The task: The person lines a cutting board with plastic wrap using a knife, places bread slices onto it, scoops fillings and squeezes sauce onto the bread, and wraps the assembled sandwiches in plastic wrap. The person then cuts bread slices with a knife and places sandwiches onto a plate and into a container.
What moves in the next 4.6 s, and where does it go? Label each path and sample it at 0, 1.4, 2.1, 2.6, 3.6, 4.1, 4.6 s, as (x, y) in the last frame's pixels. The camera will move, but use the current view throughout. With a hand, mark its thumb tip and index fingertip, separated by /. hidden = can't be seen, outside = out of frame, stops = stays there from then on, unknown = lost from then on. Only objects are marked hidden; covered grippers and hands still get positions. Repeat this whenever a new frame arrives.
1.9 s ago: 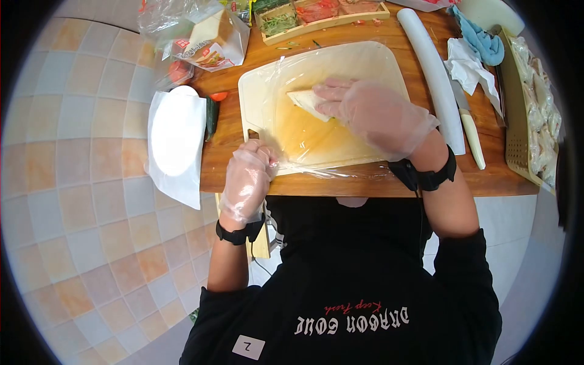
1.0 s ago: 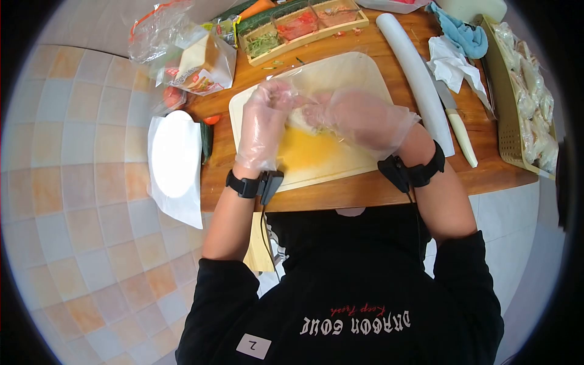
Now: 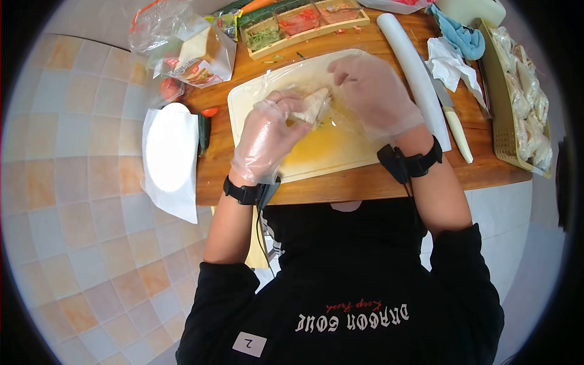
triangular sandwich: (310, 108) (309, 111) (296, 115) (295, 117) (303, 111) (302, 114) (298, 116)
sheet of clear plastic wrap: (315, 99) (296, 100) (291, 102) (290, 105) (290, 99) (289, 104) (278, 105)
left hand: (306, 124)/(301, 110) (298, 128)/(308, 115) (281, 138)/(283, 115) (279, 138)/(282, 124) (291, 149)/(296, 133) (294, 163)/(298, 133) (247, 118)/(249, 111)
right hand: (342, 81)/(333, 82) (301, 79)/(303, 70) (283, 89)/(288, 88) (278, 92)/(288, 88) (287, 74)/(289, 65) (312, 137)/(288, 104) (309, 135)/(285, 106)

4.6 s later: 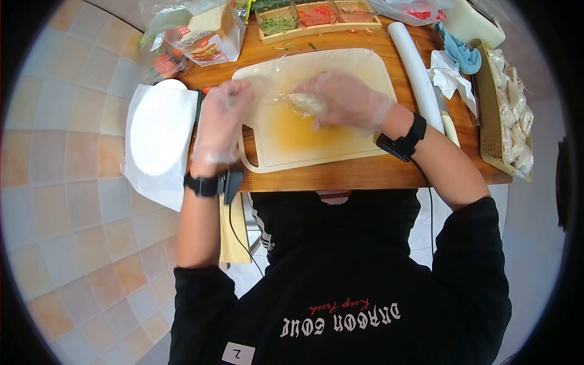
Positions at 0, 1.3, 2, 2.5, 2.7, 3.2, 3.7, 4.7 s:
triangular sandwich: (309, 103) (310, 101) (323, 99) (321, 102) (321, 102) (318, 102) (317, 105) (326, 104)
sheet of clear plastic wrap: (292, 89) (312, 91) (329, 86) (321, 90) (321, 91) (315, 91) (315, 93) (327, 102)
left hand: (262, 97)/(261, 92) (302, 106)/(306, 91) (302, 106)/(305, 94) (302, 106)/(306, 96) (305, 109)/(307, 97) (316, 69)/(309, 59) (313, 61)/(312, 62) (312, 114)/(316, 106)
right hand: (318, 123)/(297, 91) (322, 123)/(314, 89) (358, 84)/(354, 70) (328, 80)/(320, 74) (328, 109)/(324, 87) (329, 113)/(324, 87) (336, 111)/(326, 94) (349, 100)/(333, 90)

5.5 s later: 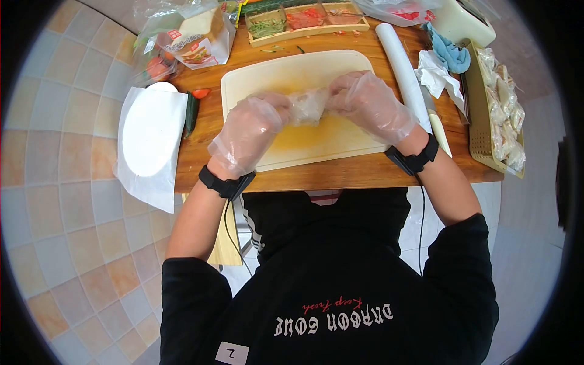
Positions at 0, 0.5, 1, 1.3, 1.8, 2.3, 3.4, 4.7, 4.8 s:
triangular sandwich: (307, 105) (305, 102) (304, 102) (307, 103) (307, 103) (314, 100) (308, 104) (307, 73) (305, 72)
sheet of clear plastic wrap: (307, 104) (305, 102) (302, 102) (307, 102) (307, 102) (314, 100) (308, 104) (307, 73) (305, 72)
left hand: (279, 121)/(286, 115) (287, 125)/(294, 114) (270, 126)/(276, 102) (248, 83)/(250, 64) (271, 70)/(244, 57) (299, 115)/(312, 97) (300, 108)/(299, 93) (307, 81)/(296, 49) (307, 80)/(296, 49)
right hand: (339, 108)/(333, 106) (329, 106)/(331, 101) (338, 102)/(334, 92) (297, 146)/(301, 123) (274, 172)/(284, 165) (332, 94)/(318, 76) (324, 110)/(305, 90) (315, 76)/(312, 39) (314, 79)/(308, 43)

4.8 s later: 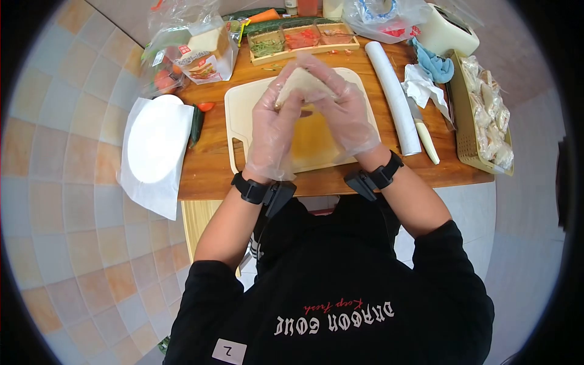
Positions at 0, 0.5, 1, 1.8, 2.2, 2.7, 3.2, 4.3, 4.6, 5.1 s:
triangular sandwich: (302, 87) (308, 97) (332, 108) (490, 70) hidden hidden hidden hidden hidden hidden
sheet of clear plastic wrap: (302, 87) (309, 97) (332, 108) (490, 70) hidden hidden hidden hidden hidden hidden
clear bread bag with blue trim: (378, 10) (378, 10) (378, 10) (378, 10) (378, 10) (378, 10) (378, 10) outside stops
left hand: (303, 94)/(294, 67) (307, 108)/(295, 75) (314, 121)/(312, 82) (322, 122)/(314, 77) (305, 156)/(303, 118) (179, 85)/(168, 62) (198, 75)/(193, 74) (214, 77)/(213, 67) stops
right hand: (309, 93)/(304, 61) (310, 102)/(304, 74) (324, 120)/(323, 82) (491, 79)/(501, 68) (477, 90)/(483, 92) (435, 21)/(427, 3) (192, 15)/(194, 11) (406, 8)/outside (399, 8)/outside (391, 4)/outside

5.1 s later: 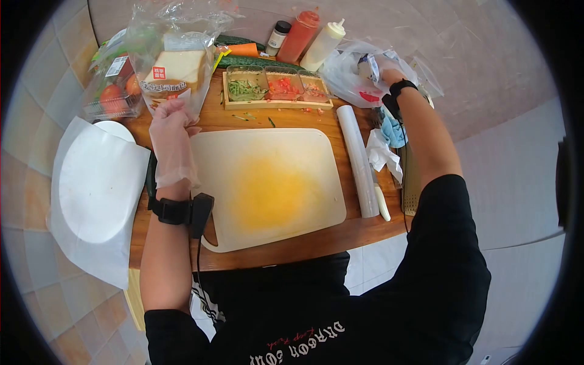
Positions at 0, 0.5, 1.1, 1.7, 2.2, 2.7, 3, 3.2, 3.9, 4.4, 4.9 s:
stack of bread slices: (367, 69) (368, 66) (368, 66) (385, 61) (402, 64) (424, 62) (411, 78) (403, 89) (404, 91) (432, 79) (411, 78)
clear bread bag with blue trim: (372, 67) (377, 63) (378, 65) (408, 58) (426, 61) (440, 60) (426, 76) (419, 84) (421, 90) (446, 78) (428, 72)
white plastic shopping bag with red logo: (354, 76) (354, 76) (354, 76) (361, 76) (361, 76) (363, 76) (363, 80) (359, 81) (369, 82) stops
left hand: (184, 112)/(181, 101) (184, 111)/(183, 100) (182, 108)/(182, 99) (188, 110)/(187, 101) (191, 110)/(188, 102) (192, 111)/(190, 104) (190, 110)/(191, 104) (191, 111)/(191, 105) (196, 110)/(195, 105) (194, 110)/(193, 106) (199, 109)/(198, 108)
right hand: (371, 68)/(372, 63) (360, 59)/(363, 58) (369, 64)/(370, 67) (400, 43)/(396, 49) (414, 51)/(413, 56) (436, 40)/(430, 47) (415, 59)/(414, 62) (415, 78)/(414, 78) (411, 83)/(410, 81) (438, 72)/(435, 72) (422, 58)/(417, 60)

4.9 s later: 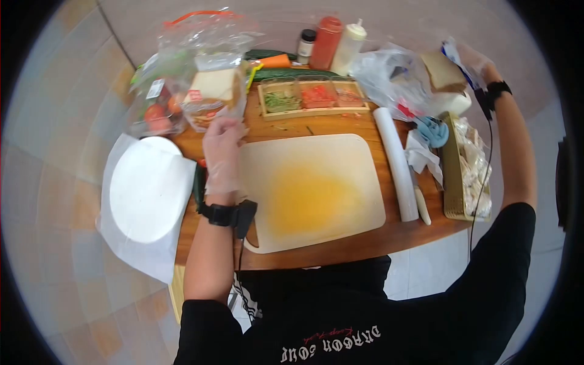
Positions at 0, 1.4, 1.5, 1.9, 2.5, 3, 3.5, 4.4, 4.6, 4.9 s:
stack of bread slices: (443, 72) (465, 52) (466, 52) (474, 20) (381, 120) (326, 190) (332, 192) (325, 195) (336, 201) (332, 198)
clear bread bag with blue trim: (458, 64) (473, 45) (469, 46) (457, 47) (457, 47) (457, 47) (457, 47) hidden hidden hidden
left hand: (238, 123)/(237, 122) (263, 134)/(262, 131) (266, 136)/(264, 132) (265, 138)/(263, 132) (279, 132)/(283, 128) (276, 188)/(277, 161) (292, 182)/(293, 166) (296, 189)/(297, 164) (335, 216)/(301, 150) (316, 230)/(324, 165)
right hand: (450, 49)/(446, 52) (462, 28)/(459, 32) (467, 22)/(464, 26) (484, 10)/(481, 13) (419, 97)/(399, 88) (341, 169)/(333, 161) (366, 167)/(345, 154) (360, 174)/(342, 158) (360, 204)/(364, 143) (340, 222)/(334, 160)

